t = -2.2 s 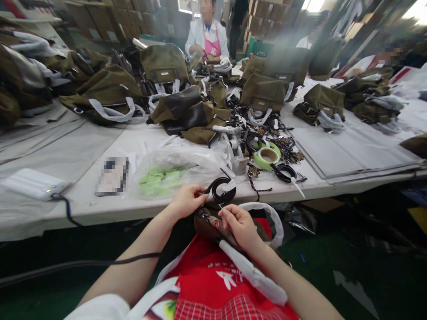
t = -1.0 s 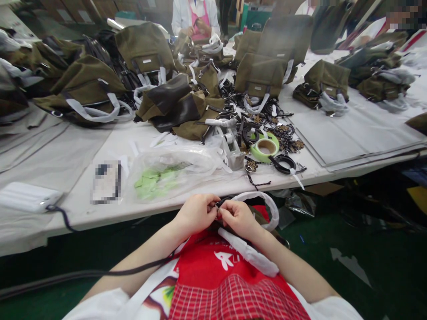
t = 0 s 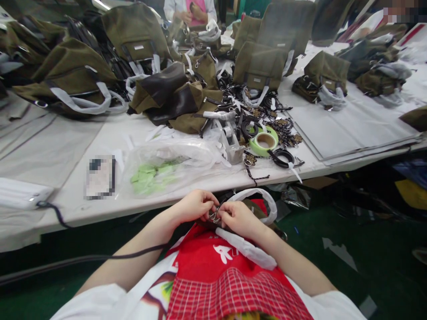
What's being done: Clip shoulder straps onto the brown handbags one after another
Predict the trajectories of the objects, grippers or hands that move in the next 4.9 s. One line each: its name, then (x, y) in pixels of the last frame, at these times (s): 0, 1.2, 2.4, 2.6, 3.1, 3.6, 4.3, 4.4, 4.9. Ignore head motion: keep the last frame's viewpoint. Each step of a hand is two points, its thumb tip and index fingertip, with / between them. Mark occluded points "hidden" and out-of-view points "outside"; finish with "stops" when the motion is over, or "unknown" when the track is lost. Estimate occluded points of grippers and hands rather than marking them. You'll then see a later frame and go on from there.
dark leather shoulder strap: (222, 199) (219, 201) (224, 198) (224, 199) (224, 199) (224, 200) (224, 200) (221, 199) (230, 184)
left hand: (214, 207)/(219, 208) (212, 212)/(209, 216) (225, 207)/(221, 215) (222, 209)/(220, 216) (221, 212)/(221, 219) (221, 218)/(215, 228) (229, 236)/(226, 238) (229, 239)/(226, 241) (206, 205)/(210, 207)
right hand: (222, 215)/(219, 222) (221, 213)/(216, 202) (227, 210)/(223, 204) (227, 214)/(224, 205) (226, 216)/(219, 210) (224, 224)/(218, 214) (232, 197)/(227, 199) (231, 202)/(225, 200) (240, 194)/(237, 190)

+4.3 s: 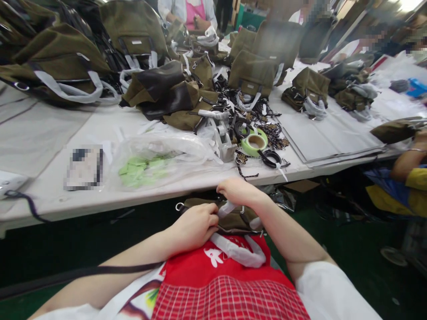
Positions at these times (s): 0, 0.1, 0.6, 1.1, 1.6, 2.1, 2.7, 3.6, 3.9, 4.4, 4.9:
olive-brown handbag with wrapped handles: (227, 219) (226, 219) (219, 217) (225, 221) (215, 193) (212, 200) (204, 194) (212, 194) (203, 195) (195, 192) (221, 190)
dark leather shoulder strap: (215, 195) (212, 195) (221, 177) (226, 197) (223, 199) hidden hidden hidden hidden hidden hidden
left hand: (218, 228)/(215, 231) (218, 231)/(215, 234) (197, 198)/(201, 200) (220, 215)/(220, 212) (208, 179)/(209, 181) (207, 179)/(207, 183) (201, 174)/(198, 174) (207, 177)/(210, 182) (209, 177)/(211, 175) (175, 156)/(177, 155) (174, 172)/(173, 162)
right hand: (222, 192)/(218, 194) (222, 198)/(216, 196) (230, 186)/(228, 183) (228, 208)/(225, 204) (234, 200)/(227, 197) (226, 205)/(224, 206) (240, 204)/(232, 195) (229, 183)/(233, 195) (230, 190)/(230, 185) (240, 188)/(241, 178) (263, 172)/(260, 171)

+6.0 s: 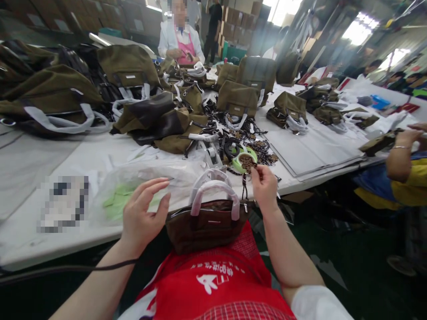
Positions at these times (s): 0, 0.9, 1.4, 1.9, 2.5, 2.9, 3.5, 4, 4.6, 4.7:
leopard-print bear charm: (247, 164) (231, 199) (223, 211) (227, 214) (226, 219) (223, 224) (224, 223) (230, 220) (244, 215) (280, 197)
left hand: (169, 196)/(170, 186) (229, 218)/(222, 220) (222, 211)/(216, 213) (229, 211)/(225, 215) (227, 216)/(221, 221) (219, 222)/(223, 224) (236, 194)/(240, 194) (230, 194)/(225, 191) (232, 210)/(232, 208) (229, 205)/(225, 202)
right hand: (250, 171)/(250, 173) (236, 201)/(238, 203) (233, 219)/(232, 214) (232, 211)/(229, 213) (229, 216)/(228, 219) (228, 218)/(229, 232) (235, 217)/(240, 230) (241, 216)/(242, 227) (260, 210)/(259, 222) (284, 208)/(278, 217)

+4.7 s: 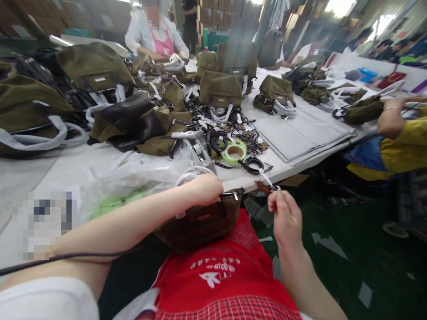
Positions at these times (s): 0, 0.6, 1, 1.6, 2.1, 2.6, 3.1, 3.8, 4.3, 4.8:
olive-brown handbag with wrapped handles: (199, 224) (187, 231) (191, 229) (190, 230) (192, 231) (195, 226) (199, 225) (197, 227) (202, 216) (208, 202)
leopard-print bear charm: (264, 187) (220, 205) (239, 185) (220, 201) (216, 210) (216, 223) (216, 223) (216, 223) (235, 220) (256, 216)
left hand: (219, 201)/(215, 199) (204, 207)/(201, 206) (207, 201)/(201, 207) (217, 201)/(211, 207) (218, 194)/(212, 202) (214, 196)/(208, 201) (175, 168)/(180, 172) (143, 199)/(146, 201) stops
right hand: (271, 197)/(267, 207) (225, 190)/(225, 197) (240, 195)/(242, 203) (223, 204)/(222, 208) (218, 211)/(219, 216) (237, 207)/(236, 193) (241, 208)/(241, 205) (224, 204)/(223, 191) unknown

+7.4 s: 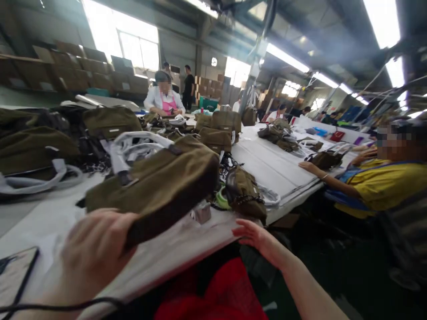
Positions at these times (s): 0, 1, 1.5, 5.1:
olive-brown handbag with dark base: (157, 187) (217, 273) (234, 251) (189, 292)
left hand: (145, 248)/(152, 242) (178, 252)/(174, 228) (205, 260)/(214, 231) (180, 259)/(186, 256)
right hand: (259, 228)/(239, 224) (256, 275)/(248, 258) unknown

